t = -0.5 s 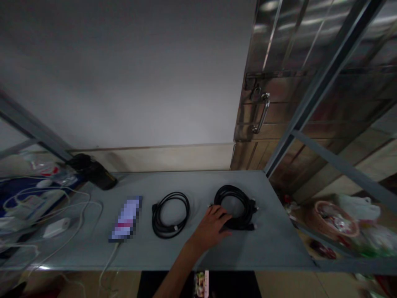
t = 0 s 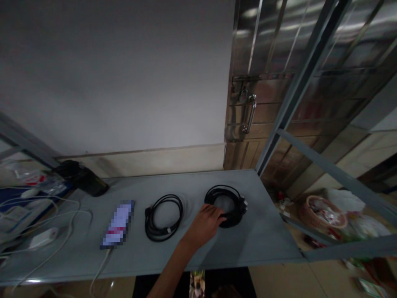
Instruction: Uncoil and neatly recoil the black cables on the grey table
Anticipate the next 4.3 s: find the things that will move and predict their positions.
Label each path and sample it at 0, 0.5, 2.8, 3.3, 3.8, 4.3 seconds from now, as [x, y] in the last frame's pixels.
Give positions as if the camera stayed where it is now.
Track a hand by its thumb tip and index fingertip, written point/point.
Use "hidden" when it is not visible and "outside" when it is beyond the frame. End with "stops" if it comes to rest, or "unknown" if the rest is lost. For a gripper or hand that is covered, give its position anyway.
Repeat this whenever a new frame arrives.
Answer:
black cable: [225, 206] [222, 211] [201, 253] [199, 245] [207, 245] [202, 253]
left hand: [225, 219]/[225, 219] [215, 211]/[218, 217] [136, 257]/[140, 238] [203, 248]/[211, 238] [221, 285]/[232, 256] [170, 278]/[184, 259]

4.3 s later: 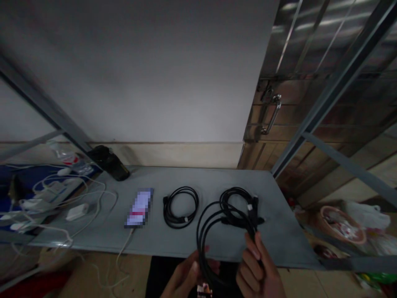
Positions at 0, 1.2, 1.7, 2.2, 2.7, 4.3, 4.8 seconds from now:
black cable: [225, 242] [183, 211] [181, 201] [181, 202] stops
black cable: [239, 207] [239, 207] [239, 207] [240, 205] [256, 196] [226, 239] [218, 245]
left hand: [194, 259]/[203, 246] [188, 234]/[187, 213] [186, 213]/[188, 201] [187, 218]/[187, 208] [181, 219]/[180, 210] [152, 225]/[157, 228] [119, 226]/[127, 222]
right hand: [260, 237]/[252, 259] [235, 224]/[235, 216] [238, 222]/[236, 217] [238, 222]/[237, 218] [259, 206]/[257, 211] [360, 250]/[363, 275] unknown

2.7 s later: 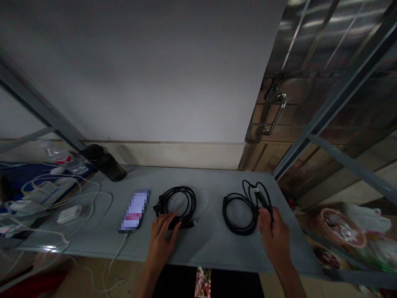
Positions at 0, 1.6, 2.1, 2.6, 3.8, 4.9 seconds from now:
black cable: [258, 201] [227, 248] [217, 254] [219, 258] [200, 229] [178, 209]
left hand: [179, 224]/[177, 214] [146, 234]/[152, 234] [110, 234]/[120, 229] [119, 234]/[125, 230] [189, 228]/[195, 220] [176, 221]/[158, 205]
right hand: [261, 213]/[259, 217] [371, 265]/[375, 292] unknown

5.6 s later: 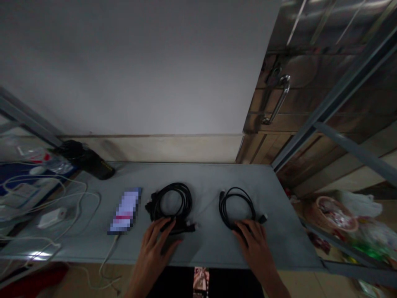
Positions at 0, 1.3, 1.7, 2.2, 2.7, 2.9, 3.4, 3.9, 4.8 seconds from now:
black cable: [238, 209] [206, 235] [217, 236] [228, 230] [228, 230] [228, 230] [227, 230] [214, 242] [191, 220]
left hand: [175, 238]/[175, 222] [211, 269]/[210, 239] [171, 243]/[181, 230] [122, 239]/[138, 223] [115, 242]/[130, 224] [115, 242]/[131, 224] [125, 241]/[137, 223] [197, 246]/[199, 224] [181, 229]/[190, 220]
right hand: [235, 232]/[235, 223] [213, 270]/[213, 240] [266, 250]/[254, 249] [350, 267]/[329, 269] [357, 268]/[331, 268] [357, 267]/[327, 263] [343, 266]/[323, 260] [231, 264]/[225, 246] [178, 264]/[180, 250]

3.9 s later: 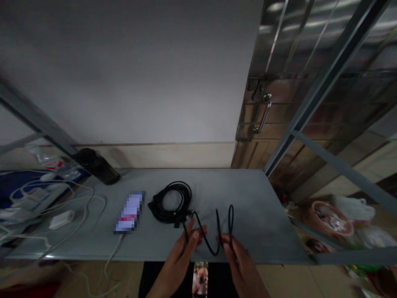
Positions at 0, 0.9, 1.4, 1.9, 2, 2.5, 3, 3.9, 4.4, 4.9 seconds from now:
black cable: hidden hidden [172, 205] [177, 210] [182, 213] [211, 227] [227, 217] stops
black cable: hidden hidden [172, 205] [177, 209] [182, 213] [211, 227] [227, 216] stops
black cable: [171, 203] [171, 203] [171, 203] [175, 206] [180, 210] [210, 225] [227, 215] stops
black cable: [211, 236] [191, 216] [173, 205] [178, 209] [183, 213] [212, 225] [229, 215] stops
left hand: [196, 234]/[198, 220] [182, 218]/[189, 214] [163, 208]/[157, 199] [168, 217]/[171, 204] [177, 226]/[182, 215] [207, 260]/[204, 231] [201, 231]/[201, 210] [166, 225]/[167, 220] stops
right hand: [226, 253]/[221, 239] [179, 254]/[181, 242] [171, 228]/[174, 216] [177, 230]/[179, 219] [182, 236]/[184, 223] [212, 256]/[214, 238] [243, 240]/[252, 218] [265, 231]/[268, 229] stops

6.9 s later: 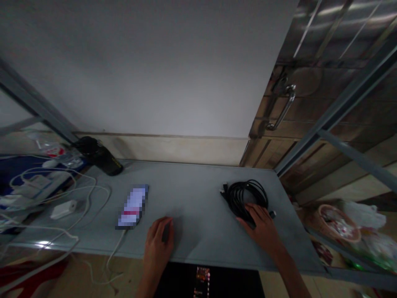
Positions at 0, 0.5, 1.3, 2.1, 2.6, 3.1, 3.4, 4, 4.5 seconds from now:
black cable: [249, 201] [259, 197] hidden [221, 238] [226, 252] [226, 251] [221, 245] [209, 226] [203, 219]
left hand: [172, 225]/[173, 220] [171, 226]/[172, 221] [202, 272]/[203, 245] [138, 236]/[149, 226] [127, 236]/[137, 226] [127, 234]/[138, 225] [150, 234]/[159, 222] [197, 226]/[203, 215] [207, 222]/[207, 211]
right hand: [239, 219]/[243, 207] [259, 204]/[255, 204] unknown

